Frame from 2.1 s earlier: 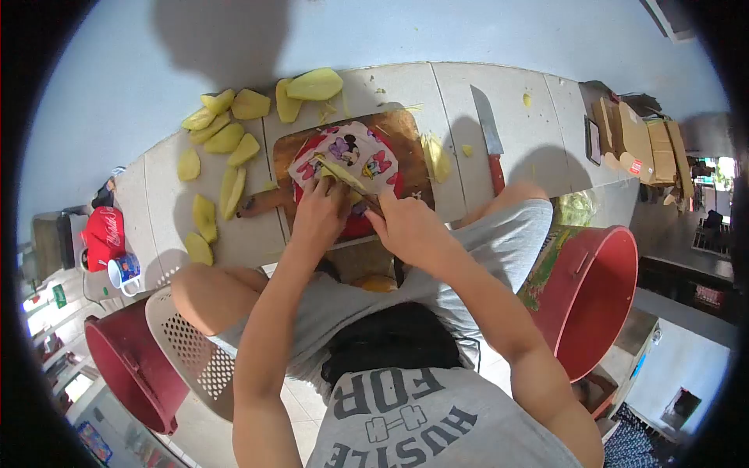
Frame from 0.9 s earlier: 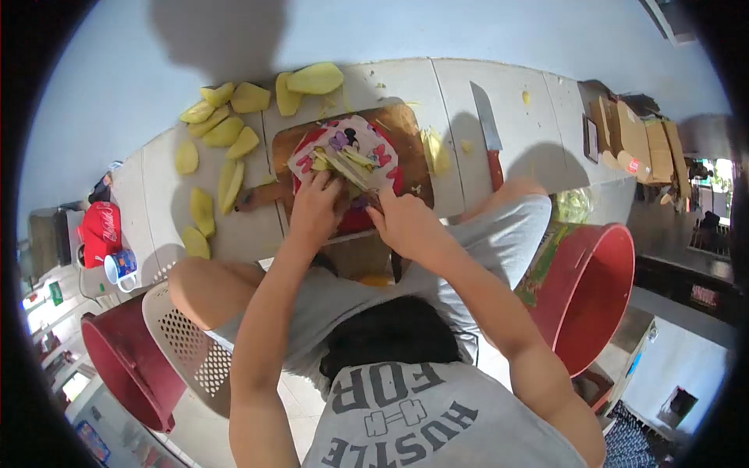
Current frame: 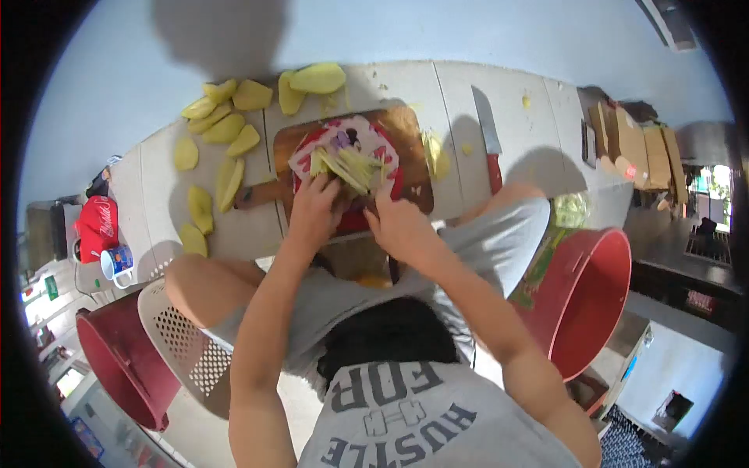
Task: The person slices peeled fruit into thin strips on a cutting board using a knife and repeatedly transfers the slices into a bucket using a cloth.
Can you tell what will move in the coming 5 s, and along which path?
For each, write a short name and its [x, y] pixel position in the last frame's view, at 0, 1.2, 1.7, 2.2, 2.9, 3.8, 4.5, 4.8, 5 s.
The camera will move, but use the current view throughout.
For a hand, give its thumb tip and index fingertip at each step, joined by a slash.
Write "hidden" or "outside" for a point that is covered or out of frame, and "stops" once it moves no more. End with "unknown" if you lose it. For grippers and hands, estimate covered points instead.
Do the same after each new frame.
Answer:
cleaver with dark wooden handle: [356, 187] [352, 194] [353, 199] [350, 200] [353, 207] [355, 207] [371, 209] [381, 204] [391, 204]
left hand: [341, 200]/[342, 182] [336, 207]/[337, 194] [335, 207]/[339, 192] [333, 206]/[335, 194] [331, 211]/[335, 199] [330, 209]/[334, 199] [308, 195]/[297, 179] [324, 193]/[310, 169] [324, 199]/[318, 171]
right hand: [369, 214]/[386, 209] [364, 219]/[381, 209] [364, 221]/[379, 213] [363, 227]/[380, 218] [362, 233]/[379, 223] [365, 234]/[381, 226] [383, 239]/[397, 230] [395, 242]/[406, 222] [404, 242]/[411, 221]

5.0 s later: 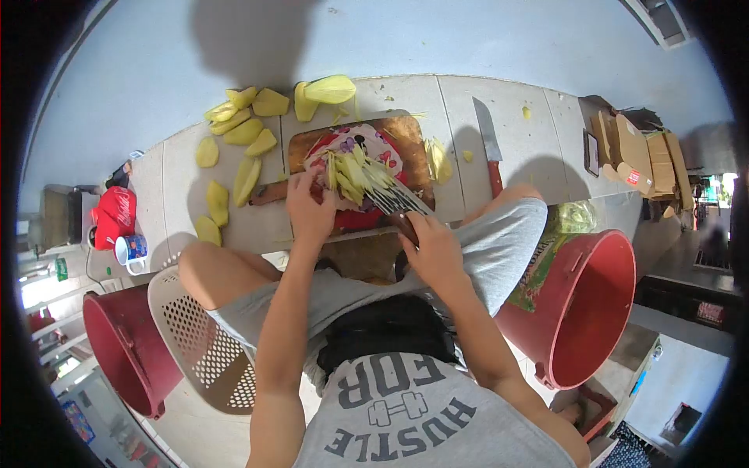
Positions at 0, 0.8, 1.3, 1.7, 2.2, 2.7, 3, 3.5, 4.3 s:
cleaver with dark wooden handle: [392, 200] [397, 204] [386, 116] [374, 107] [599, 130] [645, 289] [641, 283] [613, 233] [359, 174]
red Minnie Mouse cloth: [356, 174] [356, 174] [348, 175] [353, 176] [515, 171] [575, 281] [581, 278] [481, 160] [350, 174]
bunch of thin fruit strips: [357, 173] [352, 172] [353, 173] [359, 173] [546, 180] [586, 315] [586, 315] hidden hidden
left hand: [332, 196]/[328, 170] [333, 192]/[343, 156] [326, 193]/[317, 190] [325, 182]/[321, 177] [494, 178]/[498, 164] [592, 278]/[592, 276] [608, 273]/[607, 272] [514, 149]/[514, 144] [248, 169]/[242, 161]
right hand: [404, 236]/[411, 217] [412, 245]/[415, 223] [400, 159]/[402, 147] [394, 155]/[396, 137] [587, 176]/[597, 167] [622, 311]/[636, 307] [618, 303]/[633, 299] [596, 261]/[607, 258] [374, 207]/[386, 197]

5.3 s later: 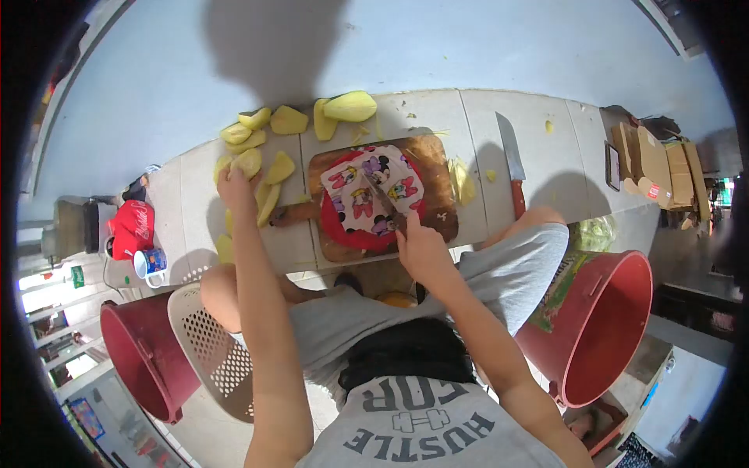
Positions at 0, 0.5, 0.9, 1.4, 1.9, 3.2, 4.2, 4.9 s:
cleaver with dark wooden handle: [385, 201] [386, 211] [385, 216] [385, 220] [377, 217] [370, 208] [372, 212] [374, 217]
peeled yellow-green fruit piece: [246, 164] [362, 196] [363, 200] [364, 204] [362, 203] [368, 195] stops
left hand: [237, 164]/[237, 159] [360, 212]/[364, 206] [367, 212]/[359, 203] [363, 216]/[358, 199] stops
right hand: [399, 234]/[411, 225] [396, 244]/[408, 234] [395, 249]/[408, 240] [397, 251]/[409, 244] [388, 256]/[401, 249] [385, 243]/[391, 230] [386, 252]/[399, 244] [389, 253]/[402, 248]

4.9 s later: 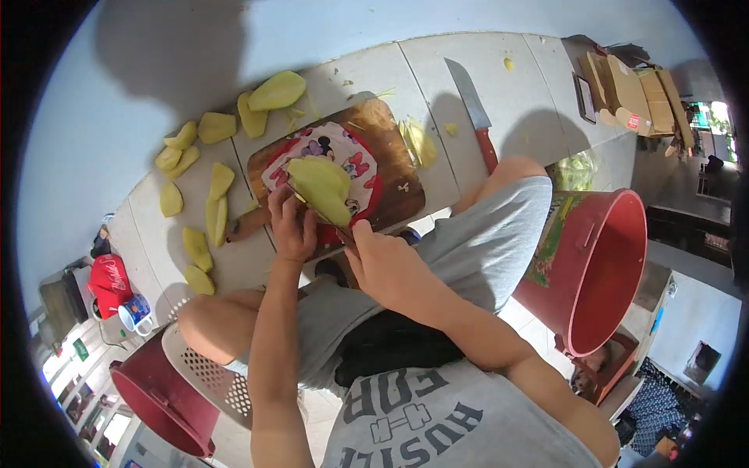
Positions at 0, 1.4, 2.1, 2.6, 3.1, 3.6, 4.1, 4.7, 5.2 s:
cleaver with dark wooden handle: [322, 215] [324, 211] [387, 179] [334, 132] [313, 117] [310, 100] [296, 112] [292, 135] [346, 101]
peeled yellow-green fruit piece: [320, 188] [326, 187] [338, 192] [333, 189] [334, 190] [333, 185] [327, 190] [325, 196] [333, 194]
left hand: [311, 210]/[299, 193] [307, 204]/[296, 189] [353, 207]/[334, 160] [352, 210]/[320, 156] [347, 209]/[318, 165] [342, 208]/[314, 179] [343, 208]/[309, 180] [343, 207]/[310, 176] [350, 206]/[338, 174]
right hand: [348, 252]/[362, 242] [344, 242]/[352, 220] [390, 226]/[403, 202] [354, 187]/[360, 158] [341, 161]/[355, 139] [362, 150]/[358, 128] [351, 155]/[350, 138] [335, 164]/[327, 145] [382, 166]/[388, 131]

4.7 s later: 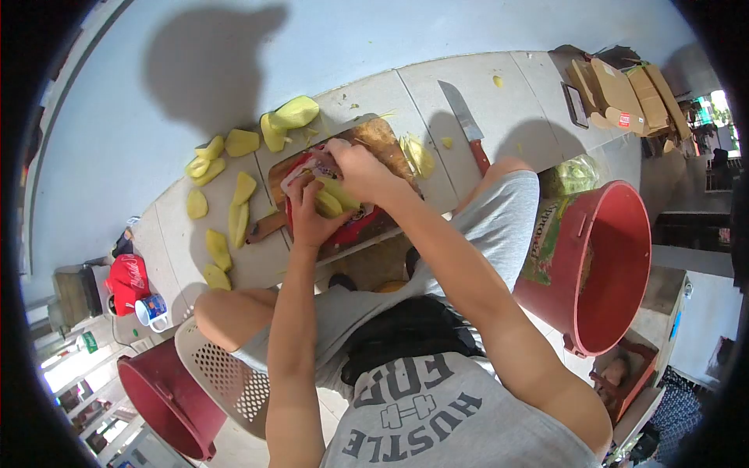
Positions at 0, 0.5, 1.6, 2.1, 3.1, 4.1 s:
cleaver with dark wooden handle: [307, 145] [349, 115] [363, 190] [352, 188] [343, 187] [339, 189]
left hand: [351, 209]/[321, 180] [357, 209]/[346, 180] [334, 206]/[325, 183] [339, 219]/[340, 196] [335, 219]/[339, 201] [332, 218]/[339, 199]
right hand: [343, 170]/[336, 154] [381, 169]/[385, 140] [377, 210]/[387, 202] [366, 210]/[377, 201] stops

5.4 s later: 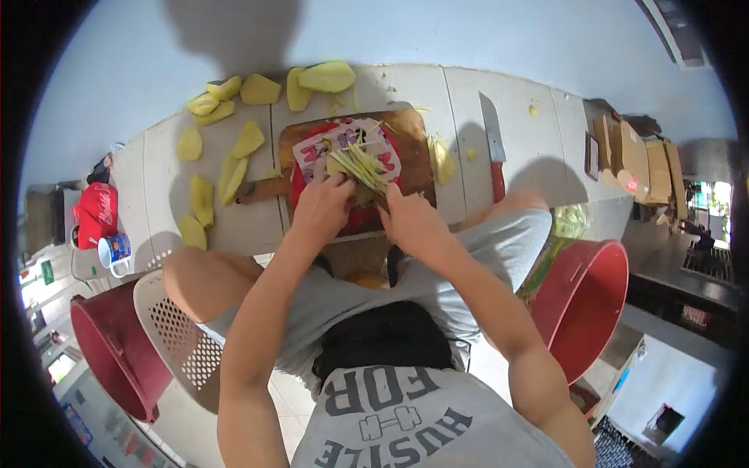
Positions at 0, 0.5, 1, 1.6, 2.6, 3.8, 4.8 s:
cleaver with dark wooden handle: [366, 185] [360, 186] [357, 183] [360, 191] [351, 194] [357, 200] [344, 205]
left hand: [345, 201]/[348, 186] [345, 205]/[349, 191] [344, 199]/[348, 186] [349, 209]/[350, 196] [346, 203]/[348, 192] [340, 211]/[347, 200] [333, 219]/[342, 204]
right hand: [383, 209]/[396, 199] [377, 211]/[389, 202] [376, 210]/[390, 202] [377, 210]/[389, 196] [369, 217]/[381, 201] [373, 228]/[385, 212] [362, 234]/[375, 223]

